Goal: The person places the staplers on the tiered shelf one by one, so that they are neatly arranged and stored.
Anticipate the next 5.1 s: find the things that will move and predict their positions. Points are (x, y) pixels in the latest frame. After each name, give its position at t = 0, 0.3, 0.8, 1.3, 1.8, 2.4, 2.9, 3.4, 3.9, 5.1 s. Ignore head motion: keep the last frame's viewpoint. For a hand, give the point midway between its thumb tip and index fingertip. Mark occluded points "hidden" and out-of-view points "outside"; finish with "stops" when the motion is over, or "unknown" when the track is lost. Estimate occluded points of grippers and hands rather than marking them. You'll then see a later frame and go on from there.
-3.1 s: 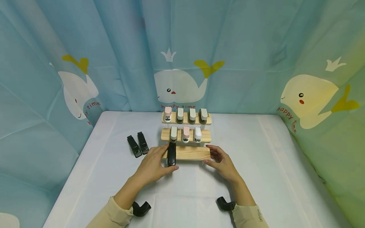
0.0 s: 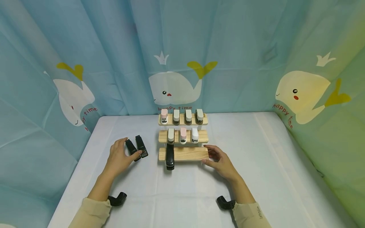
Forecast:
black stapler: (132, 149) (132, 149) (132, 149) (132, 150) (132, 152) (130, 152) (131, 153) (135, 153) (142, 154) (163, 158)
left hand: (140, 145) (138, 145) (138, 146) (139, 146) (139, 148) (137, 148) (138, 148) (142, 148) (150, 149) (173, 154)

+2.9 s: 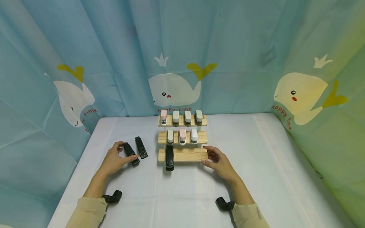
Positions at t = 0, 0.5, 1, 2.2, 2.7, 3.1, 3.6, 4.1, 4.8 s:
black stapler: (131, 154) (134, 153) (142, 154) (163, 158) (171, 161) (175, 162) (180, 161) (184, 162) (186, 162)
left hand: (138, 149) (142, 149) (149, 150) (172, 155) (181, 158) (185, 160) (191, 161) (195, 162) (196, 163)

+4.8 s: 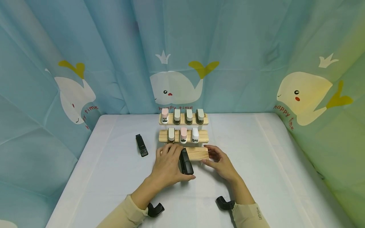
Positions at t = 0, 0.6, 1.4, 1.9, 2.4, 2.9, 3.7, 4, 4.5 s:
left hand: (196, 162) (197, 160) (196, 158) (194, 157) (192, 156) (193, 156) (182, 152) (174, 147) (158, 140)

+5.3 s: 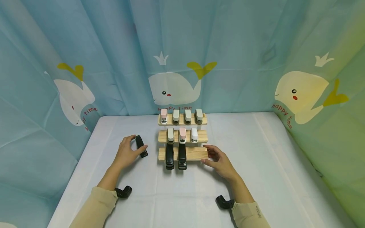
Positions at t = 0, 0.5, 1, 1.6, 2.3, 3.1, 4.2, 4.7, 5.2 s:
black stapler: (141, 146) (141, 146) (141, 146) (139, 147) (138, 146) (139, 147) (151, 149) (158, 152) (166, 152)
left hand: (147, 140) (147, 140) (147, 142) (147, 142) (144, 141) (146, 142) (160, 143) (167, 145) (177, 147)

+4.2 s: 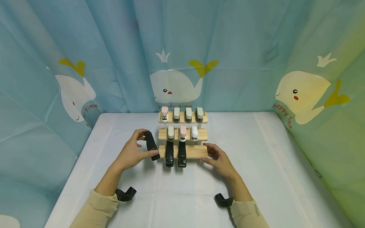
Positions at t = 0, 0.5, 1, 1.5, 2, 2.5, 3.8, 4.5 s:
black stapler: (152, 145) (158, 147) (166, 148) (179, 151) (192, 154) (196, 158) stops
left hand: (160, 141) (167, 143) (177, 145) (190, 150) (201, 154) (206, 158) (206, 160) (206, 157)

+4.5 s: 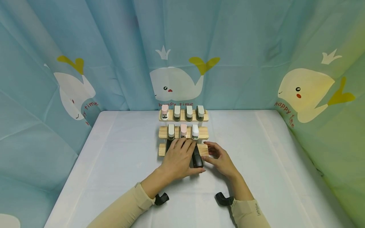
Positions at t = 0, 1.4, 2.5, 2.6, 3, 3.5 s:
left hand: (207, 156) (206, 152) (205, 151) (205, 151) (205, 151) (201, 150)

